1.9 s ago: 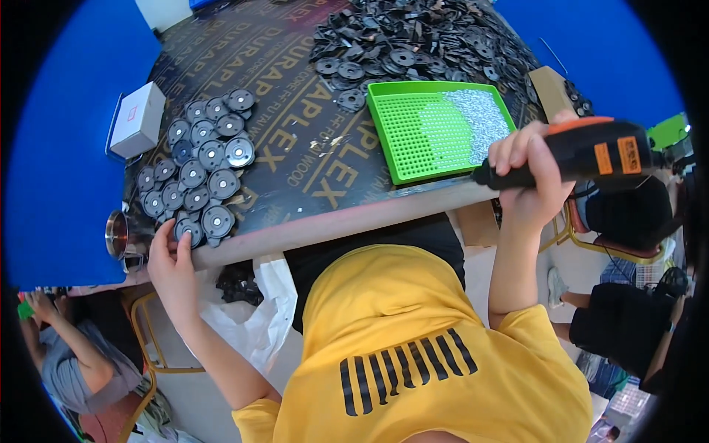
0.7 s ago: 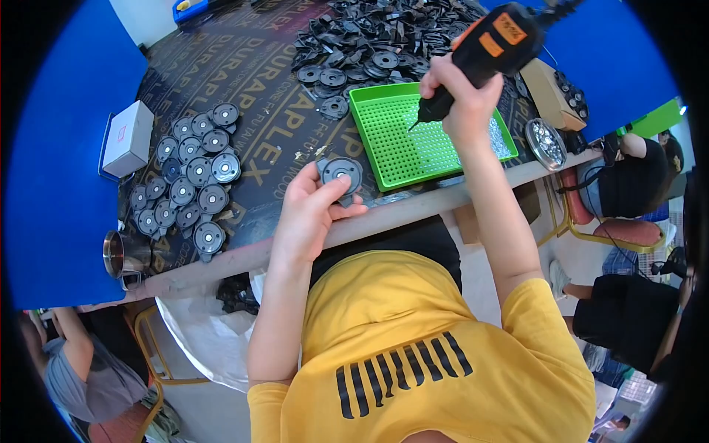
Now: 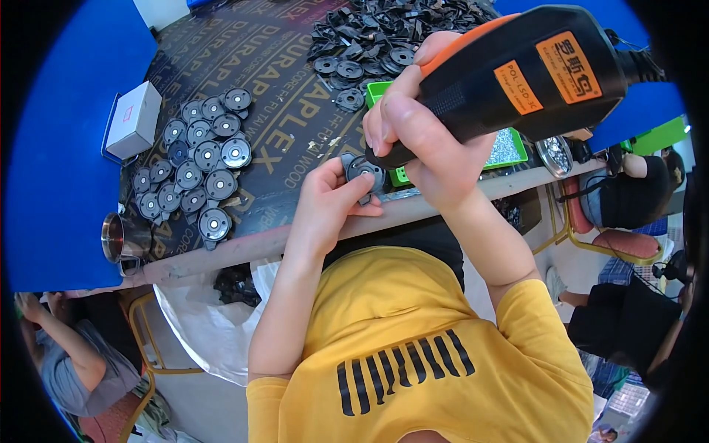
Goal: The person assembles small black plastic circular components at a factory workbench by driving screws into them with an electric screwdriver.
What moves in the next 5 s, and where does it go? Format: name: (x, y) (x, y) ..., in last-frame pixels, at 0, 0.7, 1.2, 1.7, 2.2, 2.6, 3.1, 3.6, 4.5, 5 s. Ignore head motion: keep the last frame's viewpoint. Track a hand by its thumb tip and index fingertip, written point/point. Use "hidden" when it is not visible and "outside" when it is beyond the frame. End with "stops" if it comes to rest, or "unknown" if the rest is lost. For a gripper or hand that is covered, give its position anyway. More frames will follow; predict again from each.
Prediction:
black and orange electric screwdriver: (504, 84) (464, 67) (521, 74) (502, 70) (524, 74) (527, 112) (523, 122) (507, 108) (533, 117) (531, 120)
black plastic disc with metal center: (364, 174) (364, 175) (359, 169) (359, 167) (360, 171) (364, 174) (361, 175) (359, 175) (352, 165) (356, 168)
left hand: (371, 175)/(372, 170) (372, 178)/(371, 177) (365, 170)/(364, 167) (357, 165)/(362, 163) (361, 169)/(365, 165) (366, 172)/(368, 171) unknown
right hand: (395, 104)/(418, 51) (369, 110)/(385, 65) (472, 74)/(484, 61) (458, 75)/(468, 66) (477, 74)/(492, 50) (449, 119)/(474, 69) (430, 122)/(459, 78) (406, 123)/(434, 77) (486, 115)/(504, 90) (481, 119)/(500, 93)

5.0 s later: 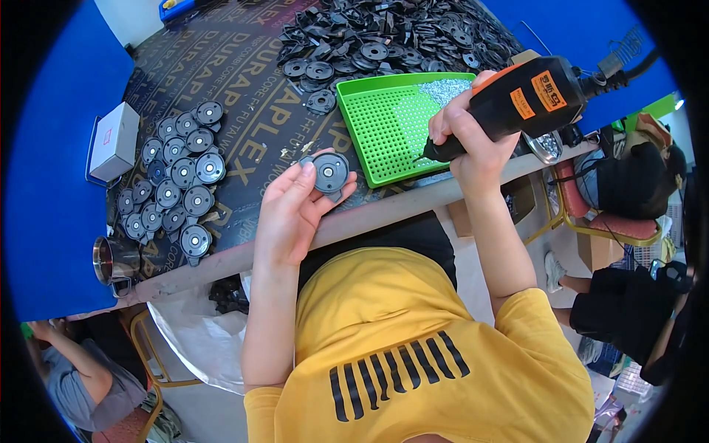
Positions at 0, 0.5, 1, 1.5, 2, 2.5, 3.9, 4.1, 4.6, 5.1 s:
black and orange electric screwdriver: (510, 106) (536, 115) (478, 120) (453, 131) (454, 122) (536, 184) (514, 109) (513, 107) (517, 102) (473, 60)
black plastic disc with metal center: (329, 173) (331, 173) (332, 172) (329, 170) (334, 170) (237, 314) hidden hidden hidden hidden
black plastic disc with metal center: (195, 240) (195, 240) (195, 240) (195, 240) (195, 240) (195, 240) (251, 235) (311, 187) (333, 174) (346, 176)
left hand: (309, 162)/(330, 155) (313, 165)/(334, 156) (314, 164)/(336, 160) (313, 162)/(333, 161) (315, 163)/(335, 155) (233, 317)/(240, 310) (245, 234)/(245, 214) (312, 180)/(321, 170) (333, 173)/(338, 158) (346, 172)/(351, 158)
right hand: (455, 111)/(475, 80) (458, 109)/(483, 56) (369, 140)/(393, 86) (345, 150)/(368, 114) (363, 132)/(392, 83) (484, 237)/(508, 149) (518, 126)/(478, 82) (518, 126)/(477, 81) (535, 119)/(482, 75) (511, 94)/(372, 34)

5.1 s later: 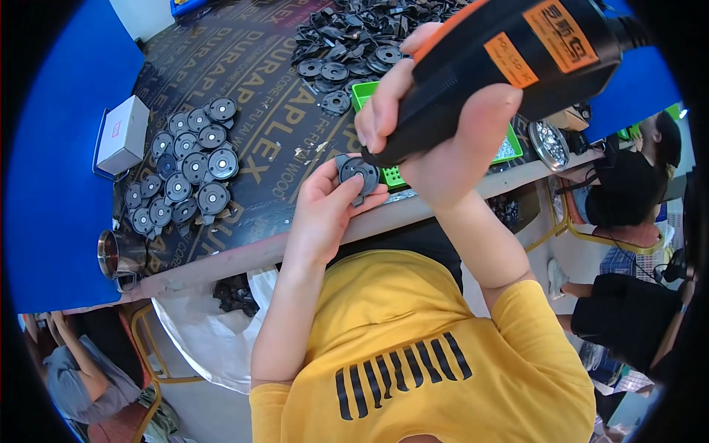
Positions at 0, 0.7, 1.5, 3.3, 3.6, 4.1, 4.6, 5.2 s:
black and orange electric screwdriver: (496, 71) (456, 76) (563, 132) (539, 157) (560, 143) (493, 77) (477, 72) (451, 76)
black plastic disc with metal center: (359, 177) (359, 177) (355, 177) (343, 169) (346, 171) stops
left hand: (360, 173)/(365, 159) (361, 176)/(366, 163) (359, 179)/(360, 161) (320, 157)/(346, 147) stops
right hand: (533, 106)/(397, 38) (460, 113)/(365, 62) (596, 167)/(519, 68) (558, 186)/(503, 121) (597, 172)/(527, 96) (542, 102)/(411, 39) (507, 97)/(393, 48) (451, 110)/(364, 65)

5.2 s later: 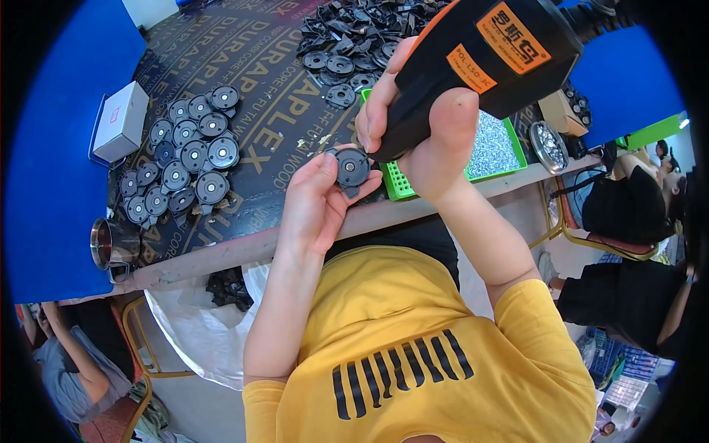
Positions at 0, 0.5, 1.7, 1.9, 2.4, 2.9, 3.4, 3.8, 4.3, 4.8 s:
black and orange electric screwdriver: (471, 72) (536, 102) (549, 143) (547, 141) (561, 137) (525, 109) (500, 101) (500, 109) (523, 121) (516, 122)
right hand: (474, 104)/(381, 56) (579, 138)/(480, 53) (567, 164)/(516, 114) (567, 161)/(515, 110) (587, 160)/(526, 101) (576, 146)/(464, 59) (556, 133)/(433, 49) (555, 145)/(427, 56) (574, 164)/(453, 66) (567, 166)/(441, 70)

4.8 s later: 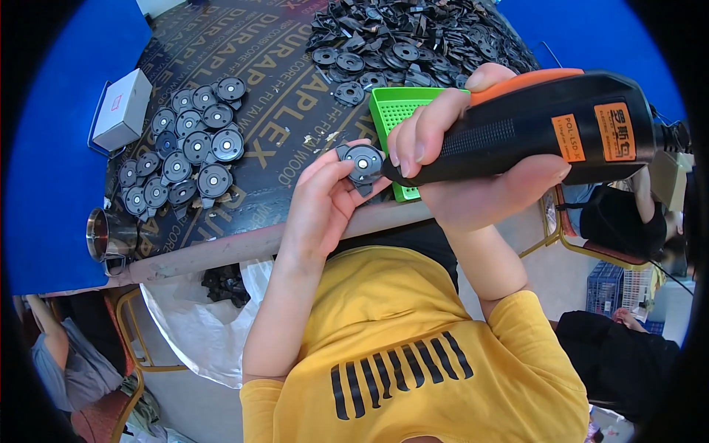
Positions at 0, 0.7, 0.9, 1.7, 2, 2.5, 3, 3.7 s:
black and orange electric screwdriver: (534, 131) (508, 114) (491, 109) (570, 210) (559, 190) (562, 197) (559, 144) (547, 134)
black plastic disc with metal center: (362, 164) (361, 165) (360, 166) (286, 269) (216, 297) hidden hidden hidden
black plastic disc with metal center: (214, 181) (214, 181) (214, 181) (214, 181) (214, 181) (214, 181) (234, 207) (356, 168)
left hand: (348, 161)/(368, 143) (352, 156)/(369, 145) (351, 155)/(369, 146) (286, 284)/(293, 255) (214, 299)/(205, 288) (209, 181)/(192, 175) (230, 206)/(214, 196) (354, 168)/(356, 150)
right hand: (580, 177)/(462, 74) (526, 168)/(414, 71) (502, 156)/(402, 78) (523, 221)/(549, 177) (508, 201)/(535, 163) (514, 207)/(536, 170) (512, 136)/(535, 113) (495, 130)/(518, 107)

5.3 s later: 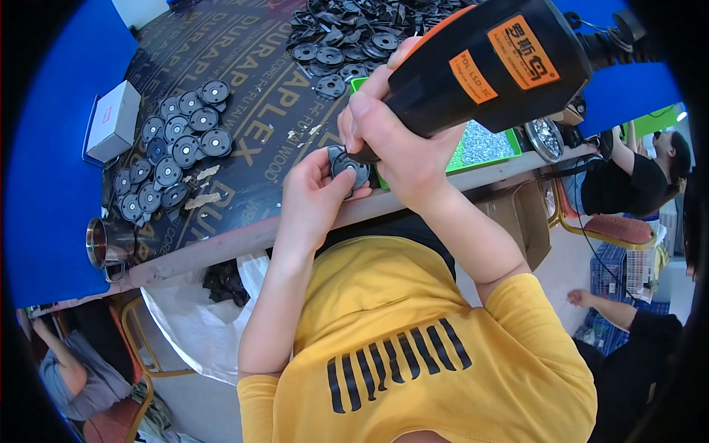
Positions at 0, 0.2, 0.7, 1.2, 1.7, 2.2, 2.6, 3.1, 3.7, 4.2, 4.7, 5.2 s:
black and orange electric screwdriver: (471, 75) (526, 83) (533, 108) (529, 107) (543, 103) (526, 106) (516, 112) (498, 100) (538, 118) (535, 112) (533, 106) (530, 135)
left hand: (354, 169)/(356, 157) (351, 167)/(354, 154) (343, 162)/(347, 146) (335, 157)/(346, 148) (340, 159)/(352, 148) (350, 164)/(356, 147) (350, 162)/(355, 150) (349, 162)/(354, 151) (339, 155)/(348, 145) (323, 149)/(344, 143) (323, 148)/(345, 143) (332, 149)/(352, 144)
right hand: (359, 104)/(390, 51) (433, 84)/(462, 44) (479, 105)/(501, 77) (478, 103)/(499, 75) (496, 100)/(517, 67) (430, 102)/(460, 49) (397, 118)/(420, 80) (385, 120)/(415, 76) (486, 112)/(509, 83) unknown

